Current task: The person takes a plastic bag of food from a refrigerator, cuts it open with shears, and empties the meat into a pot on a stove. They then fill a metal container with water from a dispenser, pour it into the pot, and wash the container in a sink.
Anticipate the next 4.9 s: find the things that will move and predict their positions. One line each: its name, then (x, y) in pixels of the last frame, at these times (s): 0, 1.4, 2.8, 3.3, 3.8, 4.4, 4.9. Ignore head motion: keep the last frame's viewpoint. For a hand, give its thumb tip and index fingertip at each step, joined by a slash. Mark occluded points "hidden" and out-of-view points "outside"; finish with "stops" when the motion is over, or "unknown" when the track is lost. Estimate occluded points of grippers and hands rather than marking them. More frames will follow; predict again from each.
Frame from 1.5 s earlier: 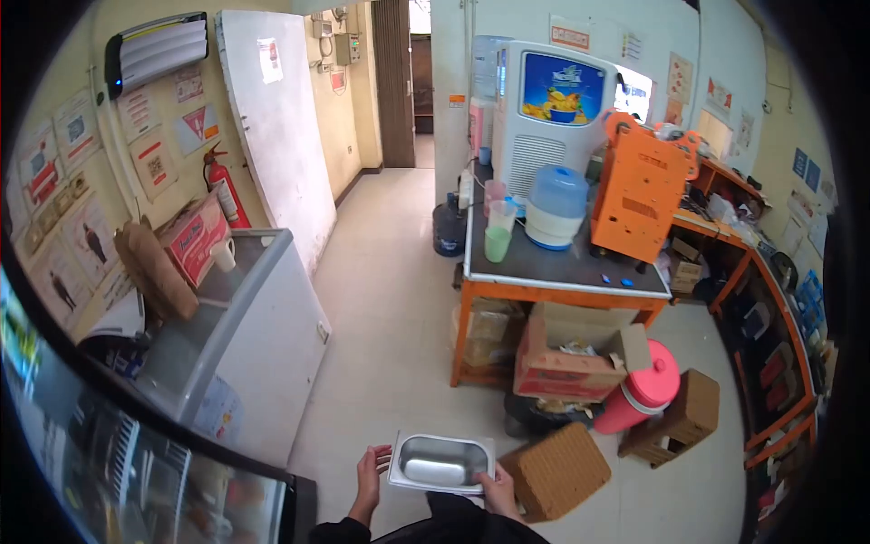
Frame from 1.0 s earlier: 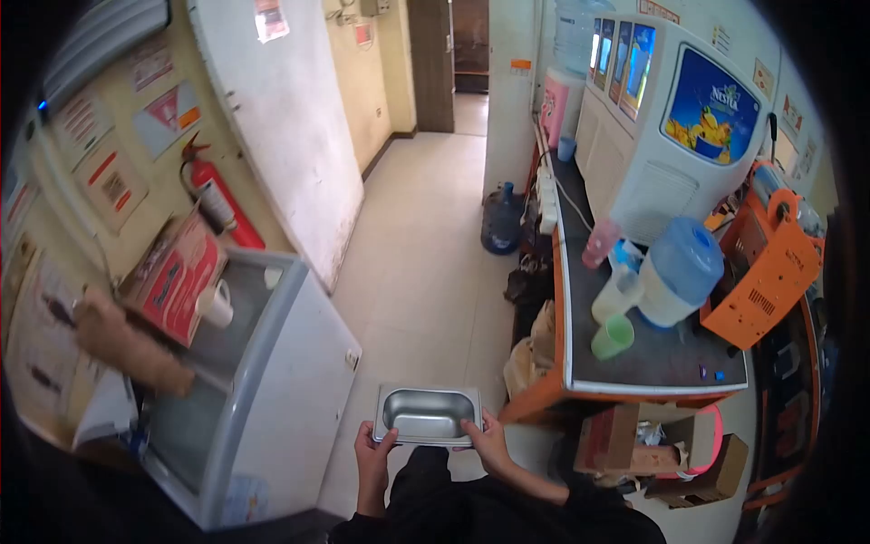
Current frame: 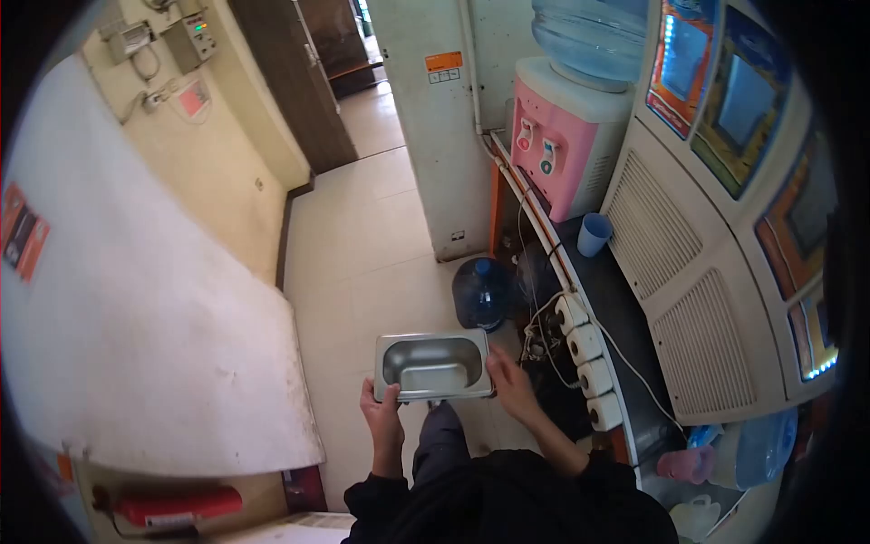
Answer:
rectangular stainless steel container: (434, 366) (519, 155) stops
red dispenser tap lever: (525, 135) (525, 135) (522, 134) (508, 123) stops
teal dispenser tap lever: (546, 158) (529, 144) stops
left hand: (397, 381)/(387, 384) (507, 151)/(505, 149) stops
right hand: (492, 360)/(488, 349) (523, 152)/(524, 161) (518, 139)/(517, 141) (496, 124)/(495, 127) (492, 120)/(498, 124) (490, 127)/(490, 127) (531, 186)/(535, 190)

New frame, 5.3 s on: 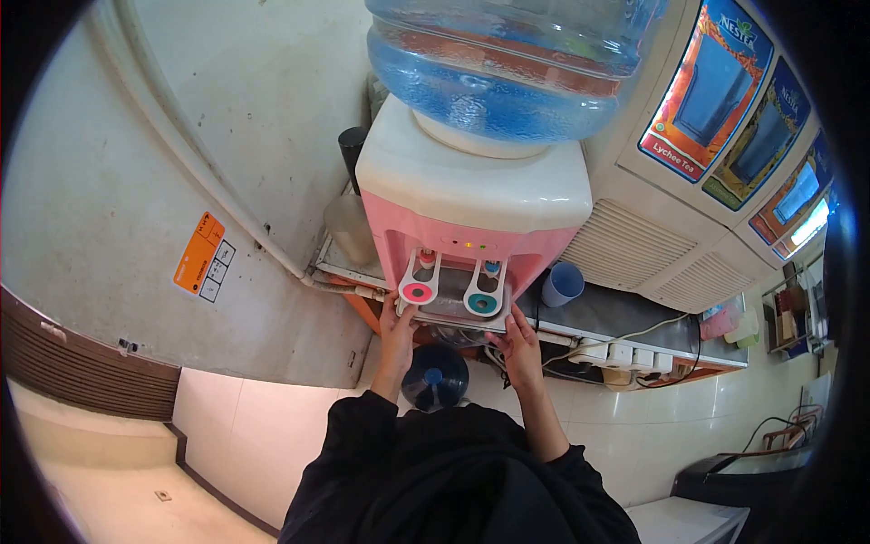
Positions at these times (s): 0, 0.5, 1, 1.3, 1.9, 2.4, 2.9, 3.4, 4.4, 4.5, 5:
left hand: (412, 301)/(407, 290) (412, 301)/(408, 282) (415, 303)/(410, 284) (416, 304)/(412, 287) (419, 304)/(407, 285) (414, 303)/(398, 285) (445, 326)/(421, 277) (441, 319)/(425, 276) (446, 314)/(442, 307) (444, 312)/(439, 306) (441, 310)/(435, 302)

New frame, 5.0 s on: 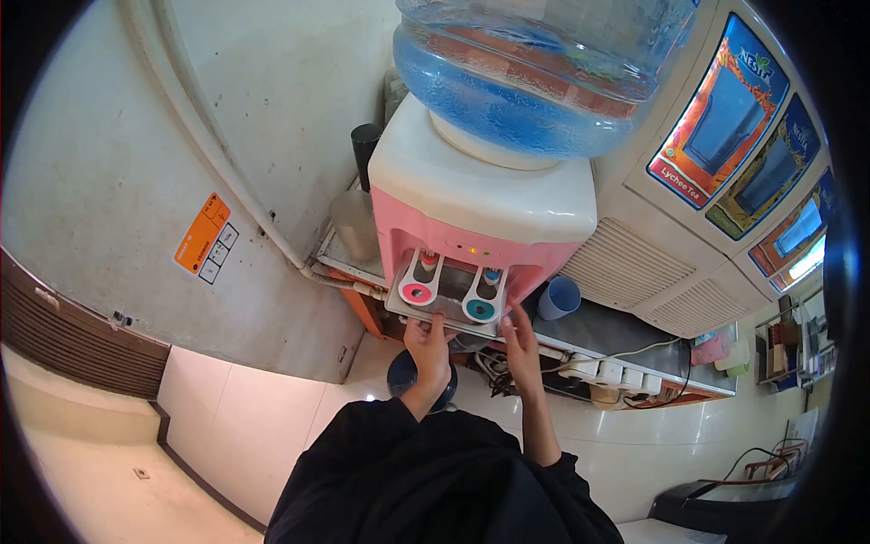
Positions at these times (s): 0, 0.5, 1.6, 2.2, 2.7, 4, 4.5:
red dispenser tap lever: (419, 287) (419, 287) (428, 273) stops
left hand: (439, 313)/(433, 304) (439, 312)/(435, 306) (419, 322)/(431, 315) (438, 316)/(433, 308) stops
right hand: (505, 322)/(510, 303) (491, 309)/(494, 316) (415, 319)/(416, 305) (510, 333)/(510, 325) (503, 321)/(504, 303) stops

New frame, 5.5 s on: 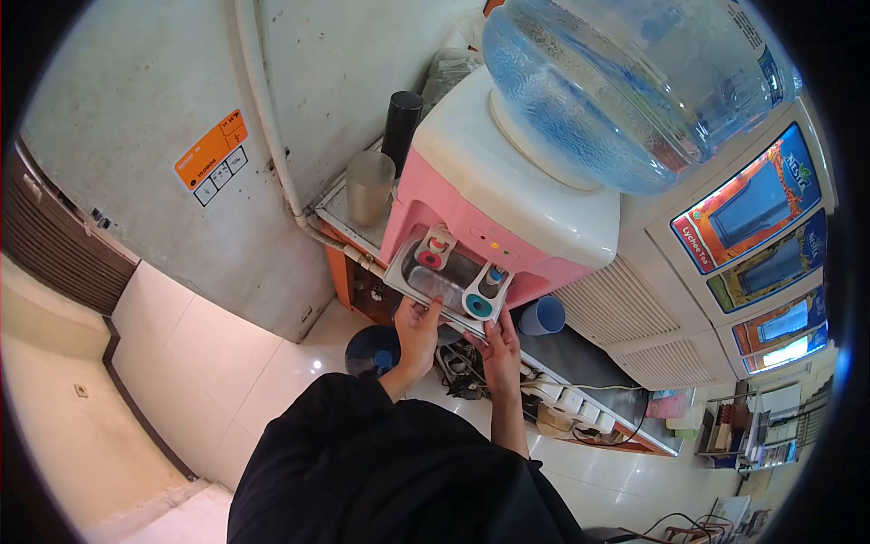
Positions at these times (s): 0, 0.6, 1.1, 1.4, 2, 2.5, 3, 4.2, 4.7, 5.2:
rectangular stainless steel container: (444, 280) (443, 279) (442, 287) (444, 291) (441, 292) (443, 300) (448, 307) (453, 301) stops
left hand: (439, 296)/(435, 291) (436, 301)/(431, 291) (401, 289)/(407, 291) (403, 282)/(396, 270) (404, 291)/(402, 269) (406, 305)/(399, 282) (418, 317)/(407, 297) (418, 310)/(409, 287) (420, 315)/(405, 289) (416, 314)/(400, 289)
right hand: (491, 323)/(496, 299) (484, 322)/(494, 296) (483, 325)/(492, 299) (488, 326)/(495, 301) (487, 325)/(493, 300) (489, 327)/(492, 301) (499, 330)/(499, 306) (507, 323)/(507, 298) (510, 317)/(503, 299) (493, 308)/(506, 294)

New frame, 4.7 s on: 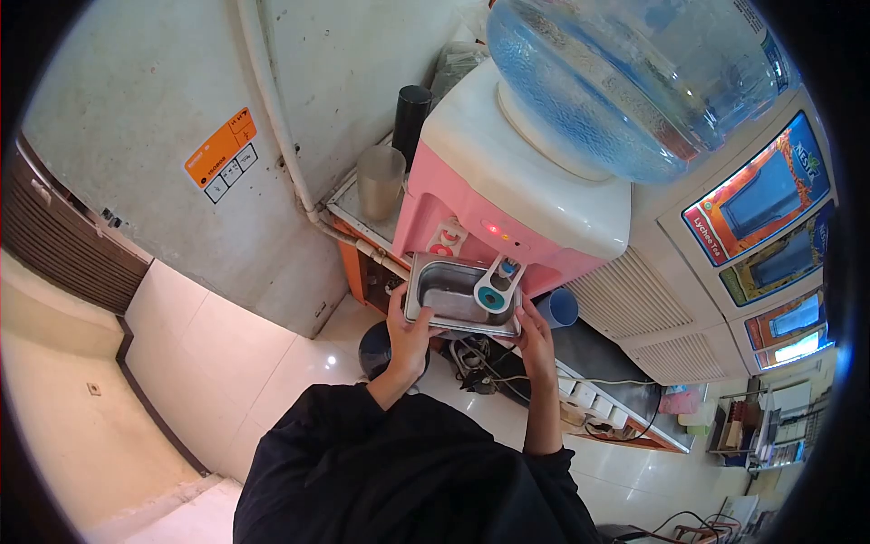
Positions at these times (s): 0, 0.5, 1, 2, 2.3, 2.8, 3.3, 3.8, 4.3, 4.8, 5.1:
rectangular stainless steel container: (462, 295) (459, 292) (448, 303) (601, 463) (663, 508) (701, 513) (721, 516) (735, 507) (743, 511) (747, 513) hidden
left hand: (431, 308)/(417, 282) (428, 307)/(412, 282) (418, 317)/(404, 292) (577, 452)/(577, 427) (663, 491)/(662, 474) (708, 494)/(706, 488) (730, 500)/(726, 498) (743, 494)/(740, 493) (750, 500)/(747, 500) (753, 504)/(751, 505) unknown
right hand: (522, 309)/(516, 291) (505, 301)/(518, 287) (496, 316)/(503, 303) (625, 484)/(624, 467) (668, 527)/(668, 516) (698, 533)/(696, 528) (715, 532)/(715, 527) (730, 521)/(730, 517) (737, 523)/(737, 520) (742, 524)/(742, 522) unknown

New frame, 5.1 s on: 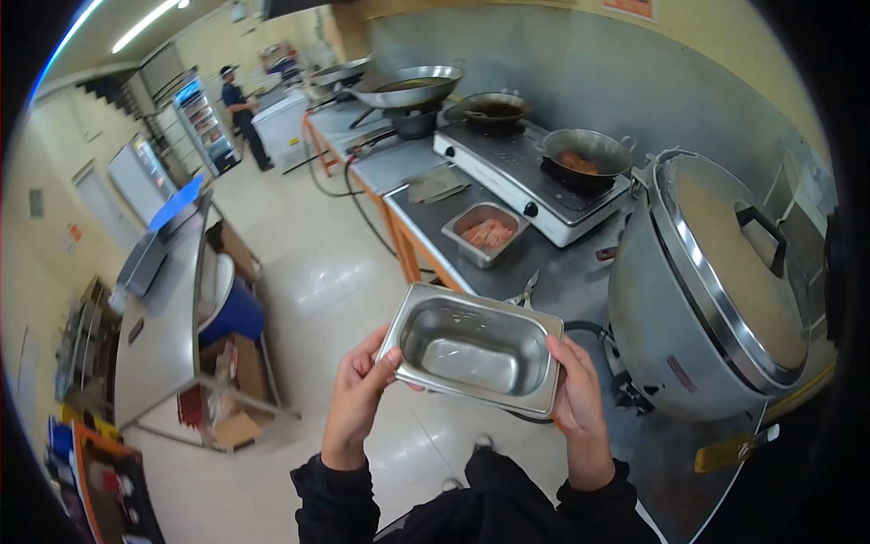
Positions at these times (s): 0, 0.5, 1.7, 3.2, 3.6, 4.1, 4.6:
rectangular stainless steel container: (474, 351) (533, 144) (593, 143) (587, 133) (590, 132) stops
left hand: (402, 351)/(410, 324) (494, 116)/(502, 122) (399, 249)/(384, 245) (402, 242)/(403, 253) (398, 276)/(396, 279) (362, 313)/(374, 310) (370, 313)/(367, 314)
right hand: (557, 338)/(536, 331) (584, 156)/(574, 152) (614, 134)/(610, 138) (600, 123)/(598, 129) (603, 122)/(603, 128) (601, 122)/(604, 127) (606, 126)/(609, 131)

